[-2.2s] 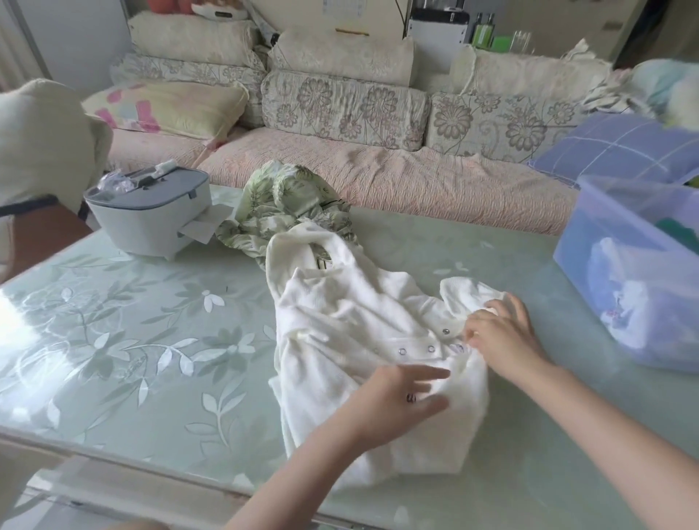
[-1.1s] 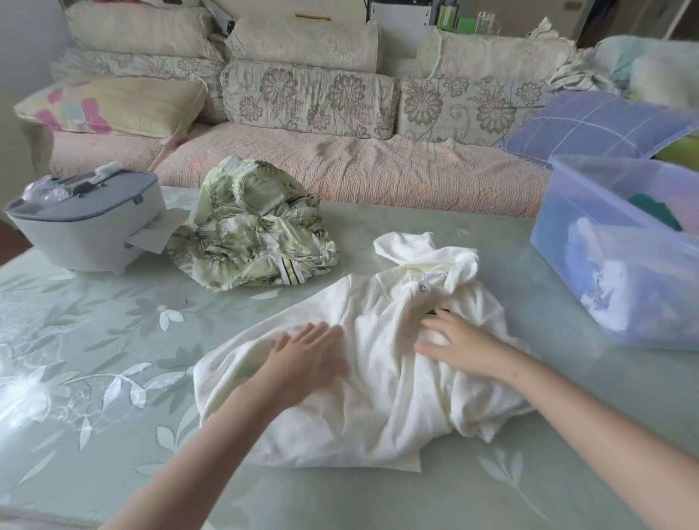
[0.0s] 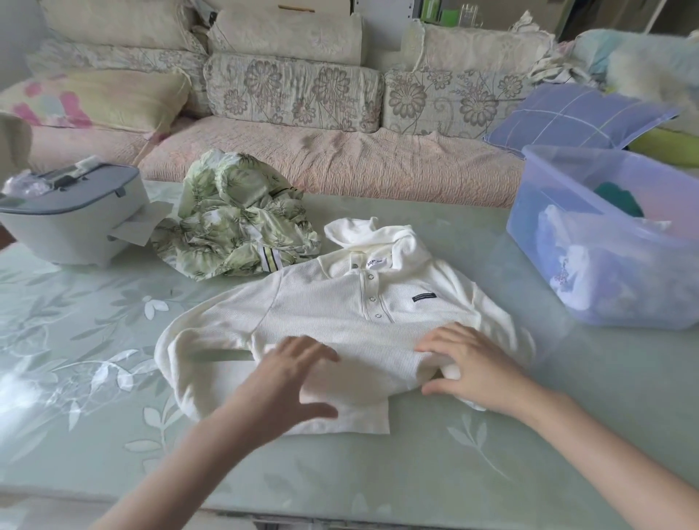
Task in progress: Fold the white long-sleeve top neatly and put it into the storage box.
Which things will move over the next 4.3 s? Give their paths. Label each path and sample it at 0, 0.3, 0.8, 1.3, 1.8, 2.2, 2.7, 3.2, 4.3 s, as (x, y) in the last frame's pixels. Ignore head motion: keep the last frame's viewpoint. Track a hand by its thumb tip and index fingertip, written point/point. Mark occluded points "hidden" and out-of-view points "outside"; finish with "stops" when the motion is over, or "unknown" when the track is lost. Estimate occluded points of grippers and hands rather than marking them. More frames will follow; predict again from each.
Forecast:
white long-sleeve hooded top: (355, 341) (352, 342) (355, 345) (358, 348) (363, 351) (367, 339) (381, 379) (387, 403) (376, 378)
left hand: (341, 410)/(338, 365) (328, 392)/(331, 376) (302, 344)/(308, 332) (279, 356)/(292, 335) (301, 323)/(299, 340) (313, 307)/(323, 299) (280, 364)/(306, 362) (330, 400)/(324, 353) (353, 307)/(354, 286)
right hand: (420, 389)/(411, 355) (438, 335)/(429, 331) (430, 315)/(425, 309) (498, 416)/(457, 354) (404, 420)/(432, 373) (412, 365)/(440, 331) (480, 346)/(488, 365) (434, 399)/(435, 354) (408, 317)/(412, 296)

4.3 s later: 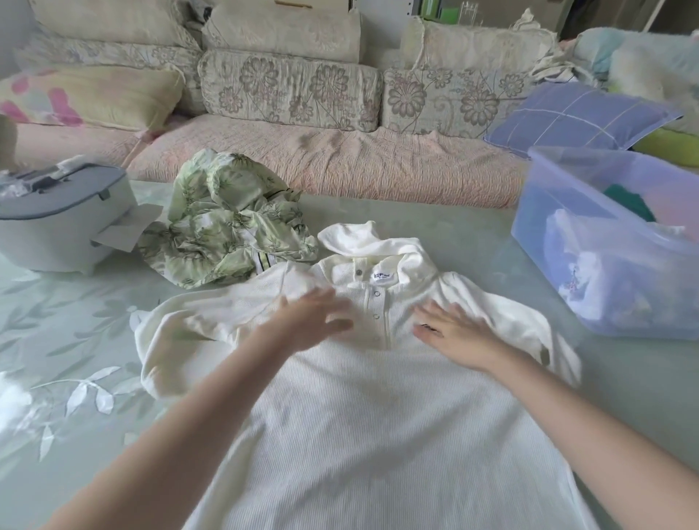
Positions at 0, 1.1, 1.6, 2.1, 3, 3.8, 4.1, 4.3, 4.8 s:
white long-sleeve hooded top: (377, 393) (375, 372) (374, 372) (372, 370) (375, 373) (369, 375) (359, 378) (359, 376) (361, 372)
left hand: (353, 318)/(353, 295) (348, 367)/(339, 323) (327, 359)/(325, 352) (219, 342)/(214, 320) (138, 305)/(162, 269) (128, 337)/(107, 371) (33, 384)/(71, 366) outside/(28, 321) (39, 358)/(55, 341)
right hand: (411, 328)/(414, 304) (407, 365)/(401, 315) (412, 385)/(401, 369) (382, 375)/(372, 354) (189, 363)/(207, 318) (119, 397)/(114, 396) (146, 345)/(134, 360) (174, 326)/(166, 309) (157, 316)/(146, 314)

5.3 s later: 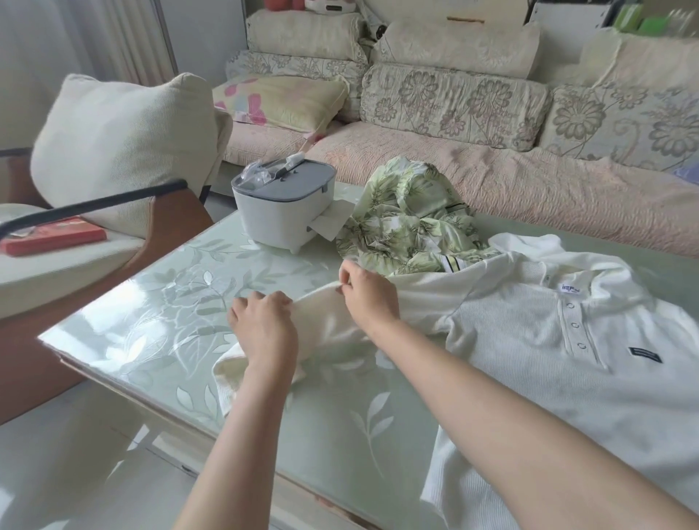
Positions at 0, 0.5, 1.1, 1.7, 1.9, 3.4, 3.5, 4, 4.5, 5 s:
white long-sleeve hooded top: (590, 421) (596, 422) (627, 442) (623, 453) (609, 436) (580, 424) (582, 424) (580, 423) (562, 421) (569, 418)
left hand: (274, 308)/(282, 297) (373, 344)/(363, 317) (449, 394)/(428, 415) (475, 387)/(470, 338) (472, 409)/(477, 364) outside outside outside outside (670, 403)/(624, 349)
right hand: (344, 281)/(345, 281) (431, 334)/(432, 308) outside/(488, 436) outside/(449, 473) (552, 519)/(527, 495) outside outside outside outside (679, 382)/(688, 351)

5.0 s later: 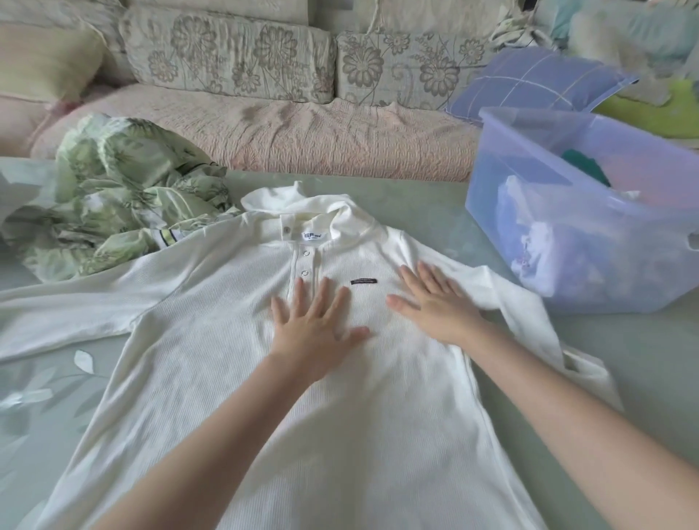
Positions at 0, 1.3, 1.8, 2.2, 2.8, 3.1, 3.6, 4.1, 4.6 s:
white long-sleeve hooded top: (306, 366) (289, 396) (290, 411) (290, 406) (296, 390) (292, 383) (289, 372) (291, 373) (299, 378)
left hand: (368, 322)/(345, 281) (332, 430)/(337, 345) (356, 451)/(345, 347) (370, 483)/(355, 374) (491, 427)/(474, 363) (482, 382)/(485, 337) (461, 320)/(478, 300) (461, 329)/(485, 311) (490, 330)/(497, 308)
right hand: (388, 298)/(403, 265) (428, 447)/(460, 395) (430, 476)/(435, 388) (451, 460)/(460, 391) (663, 332)/(655, 354) (671, 350)/(673, 339) (596, 323)/(592, 326) (528, 347)/(538, 335) (558, 317)/(550, 327)

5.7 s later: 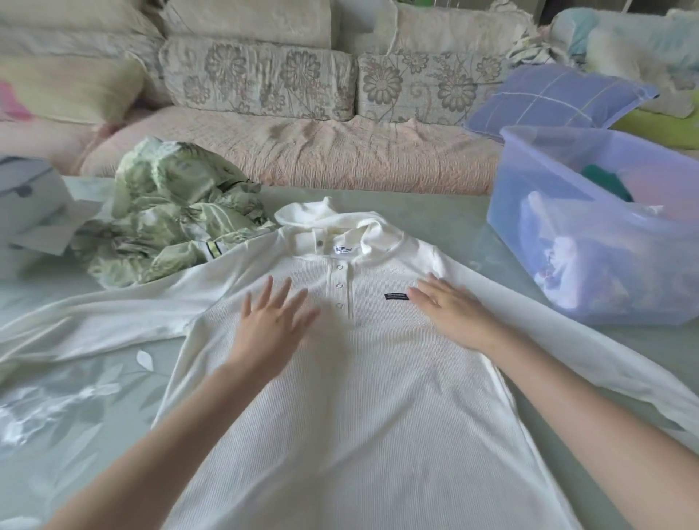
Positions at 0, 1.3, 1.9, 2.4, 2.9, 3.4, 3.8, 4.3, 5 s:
white long-sleeve hooded top: (344, 377) (338, 355) (330, 400) (342, 398) (337, 393) (342, 393) (351, 377) (337, 375) (337, 394)
left hand: (320, 308)/(308, 282) (267, 263)/(259, 247) (272, 328)/(278, 337) (287, 361)/(288, 362) (301, 356)/(261, 319) (260, 279)/(254, 267) (279, 244)/(288, 231) (326, 303)/(326, 275) (284, 379)/(290, 342)
right hand: (405, 296)/(414, 277) (355, 169)/(346, 167) (372, 356)/(384, 327) (413, 373)/(405, 340) (398, 354)/(415, 306) (419, 278)/(436, 267) (419, 250)/(424, 233) (366, 273)/(373, 248) (361, 371)/(346, 362)

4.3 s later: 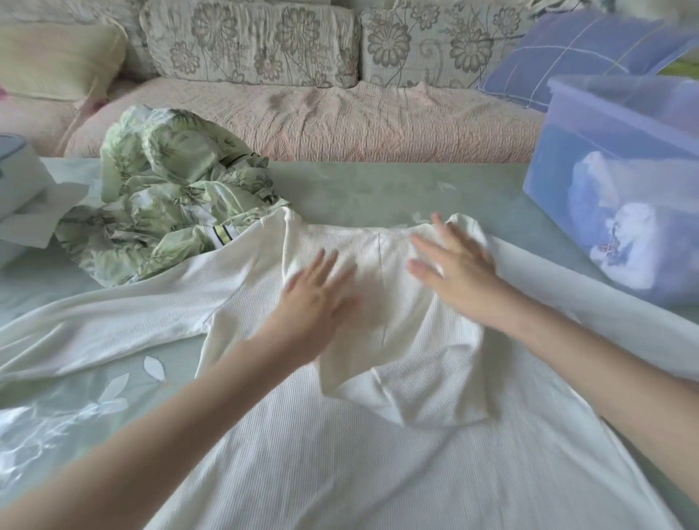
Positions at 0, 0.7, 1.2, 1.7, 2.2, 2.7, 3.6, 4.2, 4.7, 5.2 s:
white long-sleeve hooded top: (377, 377) (389, 407) (393, 419) (393, 421) (389, 415) (390, 414) (389, 407) (387, 415) (340, 450) (329, 468)
left hand: (361, 295)/(355, 261) (323, 391)/(328, 346) (381, 347)/(385, 350) (389, 337)/(397, 334) (334, 405)/(312, 366) (341, 399)/(367, 369) (300, 379)/(313, 341) outside outside outside
right hand: (406, 257)/(408, 227) (415, 377)/(395, 367) (426, 366)/(465, 374) (419, 350)/(464, 366) (457, 403)/(434, 404) (436, 442)/(398, 425) (333, 404)/(357, 321) (94, 380)/(120, 324) outside outside

